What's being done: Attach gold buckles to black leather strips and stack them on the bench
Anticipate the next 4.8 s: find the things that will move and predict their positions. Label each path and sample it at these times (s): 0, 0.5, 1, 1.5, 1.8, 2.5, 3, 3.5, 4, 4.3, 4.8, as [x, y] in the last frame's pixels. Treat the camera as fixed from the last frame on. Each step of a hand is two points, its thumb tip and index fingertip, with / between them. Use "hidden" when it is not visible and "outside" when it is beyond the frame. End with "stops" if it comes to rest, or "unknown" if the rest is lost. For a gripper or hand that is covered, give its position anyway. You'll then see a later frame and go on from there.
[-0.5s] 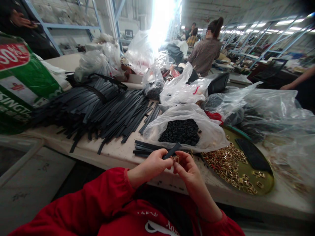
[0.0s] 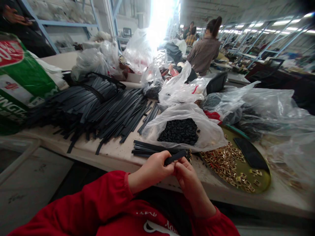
black leather strip: [172, 159] [170, 154] [175, 160] [174, 164] [177, 162] [173, 162] [171, 163] [170, 165] [171, 167] [172, 148] [170, 148]
gold buckle: [176, 162] [173, 161] [184, 160] [182, 162] [185, 161] [179, 162] [171, 166] [167, 167] [169, 167] hidden hidden
left hand: [173, 165]/[171, 166] [169, 163]/[170, 163] [170, 160]/[168, 167] [170, 164]/[169, 170] [172, 164]/[172, 169] [175, 165]/[174, 170] [172, 168]/[169, 171] [168, 171]/[167, 173] [172, 170]/[165, 175] [171, 156]/[172, 156] [169, 150]/[169, 154]
right hand: [173, 162]/[173, 160] [172, 165]/[176, 161] [185, 159]/[185, 156] [184, 159]/[180, 158] [186, 159]/[179, 156] [183, 160]/[175, 159] [174, 165]/[173, 169] [174, 165]/[172, 170] [171, 166]/[173, 170] [181, 143]/[177, 150] [187, 136]/[186, 138]

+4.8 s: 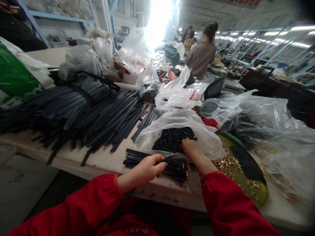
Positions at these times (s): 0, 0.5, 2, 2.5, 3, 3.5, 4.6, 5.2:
black leather strip: [166, 161] [171, 161] [165, 178] [160, 187] [160, 185] [164, 191] [163, 222] [164, 212]
gold buckle: hidden hidden [166, 176] [167, 184] [166, 182] hidden hidden hidden
small black keeper loop: hidden [177, 155] [169, 181] [165, 190] [164, 186] [165, 192] [167, 224] [165, 213]
left hand: [166, 164]/[165, 167] [169, 165]/[169, 170] [165, 180]/[165, 172] [168, 192]/[166, 186] [163, 190]/[165, 184] [167, 196]/[168, 191] [162, 223]/[173, 203] [166, 218]/[166, 213]
right hand: [185, 145]/[183, 146] [179, 156]/[178, 152] [176, 178]/[170, 176] [171, 183]/[172, 190] [167, 182]/[171, 185] [167, 190]/[169, 191] [169, 222]/[170, 216] [169, 209]/[166, 204]

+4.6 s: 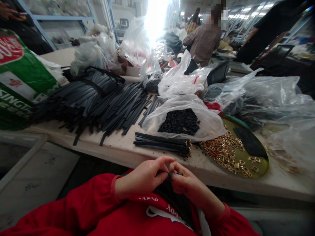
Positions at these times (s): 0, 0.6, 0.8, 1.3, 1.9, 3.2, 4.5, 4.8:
black leather strip: [167, 176] [168, 172] [167, 171] [167, 171] [168, 136] hidden hidden hidden
small black keeper loop: [170, 177] [169, 172] [169, 171] hidden hidden hidden hidden hidden
black leather strip: hidden hidden hidden hidden hidden [153, 153] [171, 139] [172, 143]
small black keeper loop: hidden hidden hidden hidden hidden [184, 123] [184, 135] [183, 139]
left hand: [166, 175]/[175, 163] [170, 174]/[169, 173] [169, 174]/[170, 173] [169, 176]/[167, 178] [158, 134]/[157, 135] [166, 145]/[169, 147] [167, 142]/[170, 148] [166, 146]/[170, 151]
right hand: [172, 174]/[173, 173] [171, 169]/[169, 167] [173, 165]/[170, 165] [171, 170]/[168, 167] [181, 133]/[183, 136] [184, 124]/[180, 126] [184, 134]/[182, 132] [184, 138]/[181, 135]

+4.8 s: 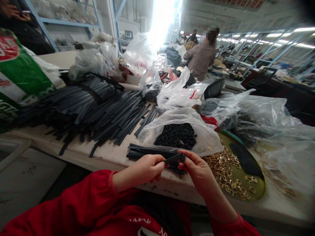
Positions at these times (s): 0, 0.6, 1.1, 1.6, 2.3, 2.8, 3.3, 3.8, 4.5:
black leather strip: [170, 161] [168, 166] [166, 184] [190, 168] [169, 171] [174, 168] [171, 154] [173, 159] [178, 170]
small black keeper loop: [182, 157] [170, 166] [167, 184] [180, 181] hidden hidden hidden hidden hidden
gold buckle: hidden hidden hidden hidden hidden hidden hidden [208, 160] [189, 165]
left hand: [163, 164]/[167, 170] [167, 169]/[165, 178] [164, 184]/[159, 194] [180, 192]/[182, 193] [161, 179]/[162, 165] [174, 169]/[171, 178] [171, 158]/[169, 165] [173, 162]/[170, 168] [174, 173]/[173, 178]
right hand: [183, 157]/[179, 152] [171, 167]/[166, 165] [165, 189]/[165, 188] [183, 183]/[177, 174] [175, 166]/[167, 162] [183, 161]/[179, 162] [198, 138]/[197, 138] [210, 164]/[209, 162] [193, 166]/[189, 160]

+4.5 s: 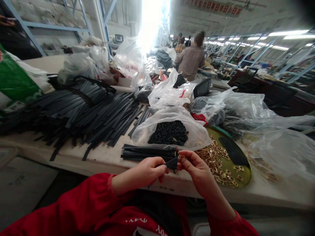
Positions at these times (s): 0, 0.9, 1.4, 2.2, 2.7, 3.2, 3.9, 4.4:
black leather strip: [169, 164] [160, 158] [162, 165] [166, 162] [164, 163] [162, 170] [161, 153] [161, 154]
gold buckle: [179, 158] [163, 160] [167, 158] [162, 163] [161, 163] [161, 170] hidden hidden
left hand: [165, 167]/[165, 171] [163, 160]/[163, 164] [162, 168]/[163, 175] [164, 166]/[163, 172] [162, 168]/[162, 173] [162, 174]/[158, 181] [162, 156]/[162, 157] [160, 155]/[160, 157]
right hand: [182, 158]/[180, 154] [162, 161]/[160, 154] [172, 157]/[171, 156] [166, 161]/[168, 152] [168, 161]/[166, 162] [163, 168]/[165, 170] [180, 141]/[181, 143] [183, 143]/[182, 141]

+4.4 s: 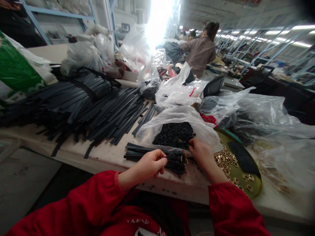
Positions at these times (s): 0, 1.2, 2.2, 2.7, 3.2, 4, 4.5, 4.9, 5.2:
black leather strip: [168, 158] [170, 168] [162, 181] [163, 176] [163, 183] [162, 191] [165, 200] [165, 196] [165, 193]
gold buckle: hidden hidden [171, 181] [170, 176] [172, 182] [176, 192] [177, 198] [176, 195] [176, 191]
small black keeper loop: [190, 144] [173, 167] [164, 188] [166, 178] [164, 183] [164, 191] [166, 201] [166, 197] [166, 193]
left hand: [167, 160]/[166, 162] [170, 172]/[173, 174] [167, 182]/[166, 179] [163, 180]/[165, 177] [168, 185]/[166, 184] [163, 195]/[157, 202] [165, 202]/[156, 213] [165, 197]/[157, 209] [167, 193]/[164, 206]
right hand: [191, 146]/[189, 144] [175, 168]/[173, 167] [171, 184]/[172, 188] [170, 174]/[174, 174] [167, 181]/[170, 184] [167, 188]/[166, 191] [168, 197]/[167, 199] [168, 193]/[162, 184] [169, 189]/[162, 180]

